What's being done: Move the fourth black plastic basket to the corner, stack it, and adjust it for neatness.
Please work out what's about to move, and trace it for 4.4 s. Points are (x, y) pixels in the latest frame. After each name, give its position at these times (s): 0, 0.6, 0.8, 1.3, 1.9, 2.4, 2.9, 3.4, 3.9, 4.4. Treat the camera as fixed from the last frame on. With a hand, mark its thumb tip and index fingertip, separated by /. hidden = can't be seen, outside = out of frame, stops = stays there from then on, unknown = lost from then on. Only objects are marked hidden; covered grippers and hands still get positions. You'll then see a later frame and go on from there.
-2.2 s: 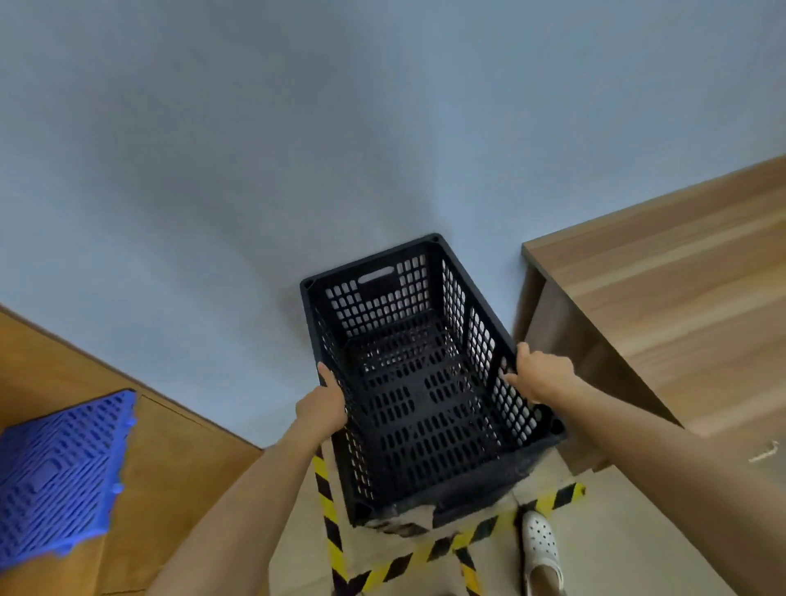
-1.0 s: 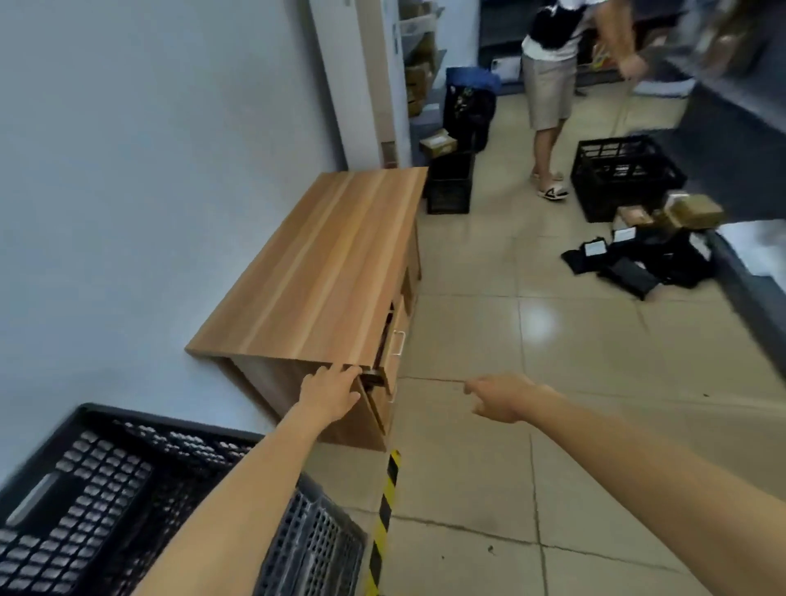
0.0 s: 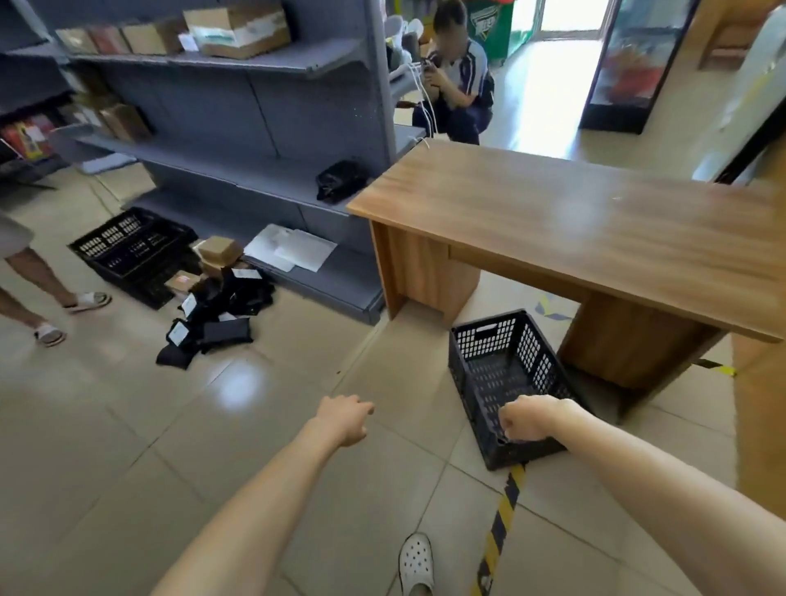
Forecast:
black plastic basket: (510, 387) (510, 387) (510, 387) (510, 387) (510, 387) (510, 387) (512, 379) (513, 383) (500, 391) (450, 382)
left hand: (365, 426)/(371, 407) (442, 327)/(431, 330) (478, 309)/(463, 318) (510, 283)/(496, 302) (480, 298)/(470, 313) (486, 356)/(474, 357) (496, 378)/(475, 381) (486, 381)/(473, 388) (461, 369)/(449, 375) (396, 381)/(389, 383)
right hand: (509, 430)/(508, 426) (529, 361)/(529, 366) (573, 353)/(575, 359) (598, 298)/(594, 305) (553, 309)/(554, 317) (564, 349)/(562, 349) (557, 373)/(564, 369) (560, 372)/(563, 370) (538, 353)/(544, 355) (480, 308)/(490, 304)

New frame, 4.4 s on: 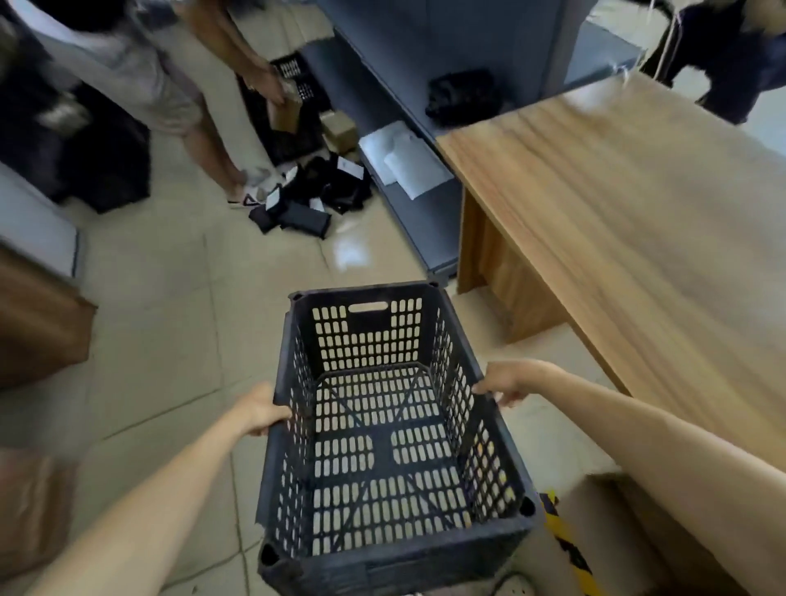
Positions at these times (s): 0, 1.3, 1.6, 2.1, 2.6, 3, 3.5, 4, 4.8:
black plastic basket: (387, 442) outside outside hidden hidden hidden hidden hidden hidden
left hand: (291, 413)/(281, 411) outside unknown
right hand: (475, 391)/(489, 397) outside outside unknown

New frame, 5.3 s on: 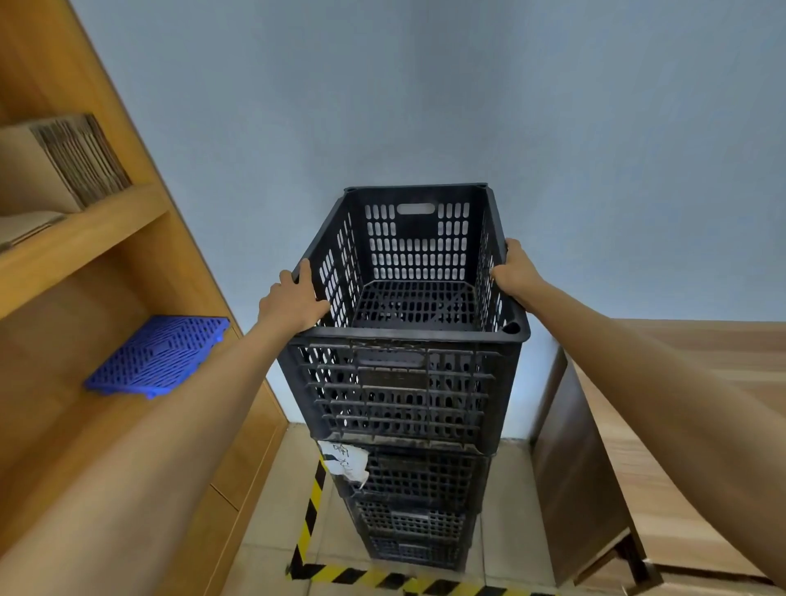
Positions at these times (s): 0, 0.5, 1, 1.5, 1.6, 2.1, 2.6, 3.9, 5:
black plastic basket with torn label: (408, 472) (408, 472) (408, 472) (497, 428) (502, 426) (503, 408) (493, 425) (508, 434) (495, 407)
black plastic basket: (409, 320) (408, 314) (404, 307) (428, 305) (435, 302) (445, 299) (438, 307) (461, 309) (469, 298)
black plastic basket: (413, 519) (413, 519) (430, 508) (447, 497) (453, 497) (453, 483) (447, 494) (463, 497) (459, 469)
black plastic basket: (416, 552) (416, 552) (455, 531) (539, 488) (556, 490) (561, 479) (548, 509) (577, 517) (598, 467)
left hand: (324, 301)/(303, 258) (381, 281)/(363, 254) (510, 258)/(480, 259) (504, 272)/(481, 256) (508, 273)/(490, 254) (500, 270)/(494, 250) (494, 290)/(496, 270) (550, 279)/(493, 269) (513, 296)/(469, 282)
right hand: (495, 273)/(500, 247) (470, 260)/(480, 218) (510, 245)/(482, 213) (507, 247)/(489, 232) (506, 249)/(490, 235) (502, 247)/(490, 231) (506, 265)/(500, 245) (508, 271)/(507, 255) (484, 279)/(472, 260)

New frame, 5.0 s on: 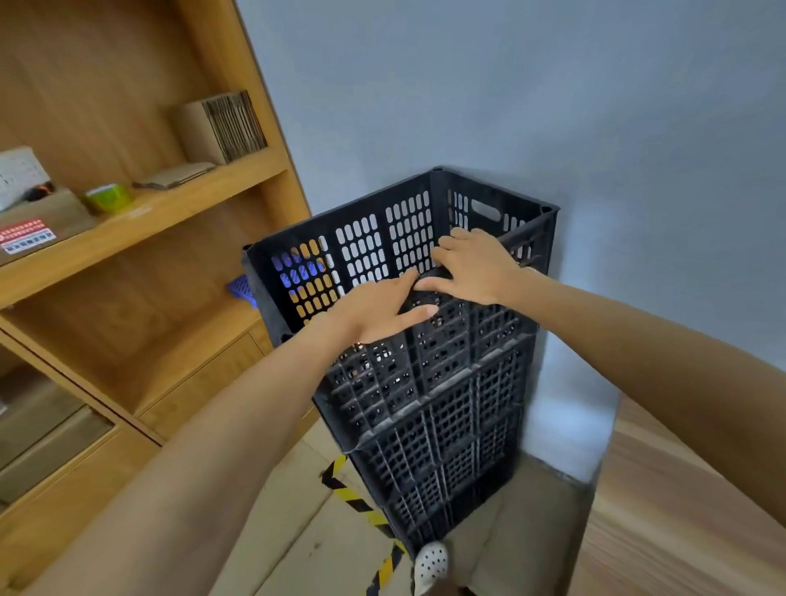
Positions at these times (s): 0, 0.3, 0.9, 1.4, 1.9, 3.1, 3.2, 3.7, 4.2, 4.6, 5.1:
black plastic basket with torn label: (436, 412) (421, 412) (397, 408) (365, 411) (332, 431) (338, 468) (339, 465) (313, 445) (335, 400) (356, 392) (388, 393)
black plastic basket: (405, 295) (399, 293) (383, 292) (364, 298) (332, 309) (339, 331) (341, 329) (337, 315) (381, 289) (396, 280) (420, 277)
black plastic basket: (448, 465) (431, 460) (390, 460) (352, 460) (310, 490) (305, 532) (307, 528) (280, 491) (314, 436) (333, 425) (367, 427)
black plastic basket: (457, 504) (440, 496) (391, 496) (347, 493) (301, 526) (296, 568) (296, 564) (266, 519) (302, 456) (320, 445) (357, 448)
left hand: (437, 305)/(416, 280) (397, 305)/(400, 279) (400, 305)/(398, 282) (394, 308)/(390, 286) (315, 323)/(330, 305) (295, 304)/(264, 335) (298, 302)/(267, 336) (298, 286)/(275, 312) (344, 250)/(326, 271) (370, 272)/(354, 273) (390, 268)/(369, 271)
right hand: (418, 280)/(443, 260) (412, 263)/(434, 270) (419, 283)/(440, 266) (406, 283)/(437, 280) (341, 306)/(386, 294) (337, 332)/(392, 329) (336, 332)/(399, 332) (323, 318)/(386, 340) (378, 305)/(404, 299) (405, 295)/(434, 290) (427, 290)/(458, 285)

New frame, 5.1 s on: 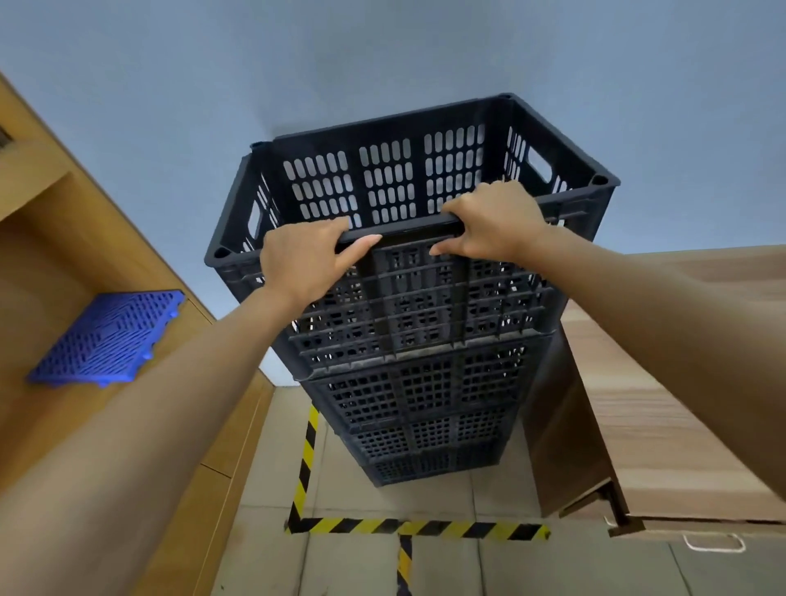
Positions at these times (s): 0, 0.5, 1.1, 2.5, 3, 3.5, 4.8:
black plastic basket with torn label: (424, 383) (373, 370) (354, 366) (354, 396) (383, 392) (395, 366) (371, 385)
black plastic basket: (411, 234) (371, 226) (364, 223) (355, 239) (372, 232) (382, 223) (366, 230)
black plastic basket: (432, 433) (377, 414) (349, 410) (348, 462) (388, 448) (397, 423) hidden
black plastic basket: (436, 463) (378, 442) (345, 437) (342, 513) hidden hidden hidden
left hand: (376, 233)/(334, 251) (314, 219)/(279, 231) (327, 213)/(295, 227) (303, 258)/(310, 203) (318, 211)/(306, 238) (312, 214)/(314, 216) (320, 208)/(339, 206)
right hand: (427, 246)/(453, 229) (368, 246)/(401, 226) (375, 232)/(409, 221) (421, 262)/(414, 200) (423, 228)/(459, 224) (419, 205)/(445, 215) (432, 223)/(434, 190)

